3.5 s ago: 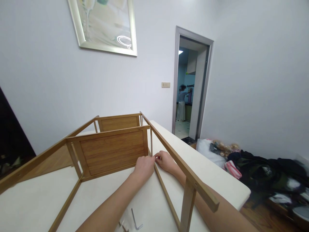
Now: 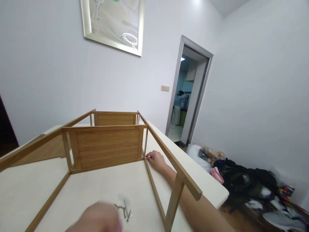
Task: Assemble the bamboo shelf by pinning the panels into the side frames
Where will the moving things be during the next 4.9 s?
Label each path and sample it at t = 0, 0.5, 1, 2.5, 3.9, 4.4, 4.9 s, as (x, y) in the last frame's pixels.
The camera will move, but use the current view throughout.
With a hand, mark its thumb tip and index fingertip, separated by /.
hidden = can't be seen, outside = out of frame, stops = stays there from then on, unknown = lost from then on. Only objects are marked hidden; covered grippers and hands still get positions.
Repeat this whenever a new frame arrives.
partly assembled bamboo shelf: (108, 148) (107, 149) (107, 148) (104, 148) stops

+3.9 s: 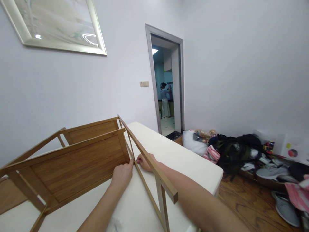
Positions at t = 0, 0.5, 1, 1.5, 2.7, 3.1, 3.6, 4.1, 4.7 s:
partly assembled bamboo shelf: (81, 169) (81, 169) (81, 169) (81, 169) (86, 167) (90, 167) (74, 171) (77, 169) (75, 168)

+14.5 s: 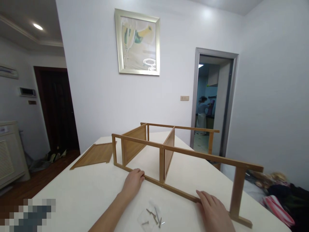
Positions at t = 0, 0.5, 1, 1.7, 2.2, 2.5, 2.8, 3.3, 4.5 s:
partly assembled bamboo shelf: (167, 157) (165, 160) (158, 163) stops
silver hex key: (159, 220) (159, 220) (159, 220) (160, 223) (164, 208) (163, 203) (171, 204) (170, 204) (164, 200)
left hand: (142, 175)/(145, 175) (141, 184)/(142, 187) (134, 191)/(135, 195) (156, 227)/(162, 220) (151, 216)/(152, 221) (149, 208)/(153, 209) (149, 209)/(155, 210) (171, 228)/outside (149, 204)/(155, 199)
right hand: (199, 200)/(196, 192) (206, 200)/(198, 194) (189, 200)/(183, 197) (169, 221)/(162, 225) (173, 210)/(169, 217) (171, 206)/(169, 213) (176, 206)/(174, 210) (173, 205)/(172, 208) (169, 205)/(167, 205)

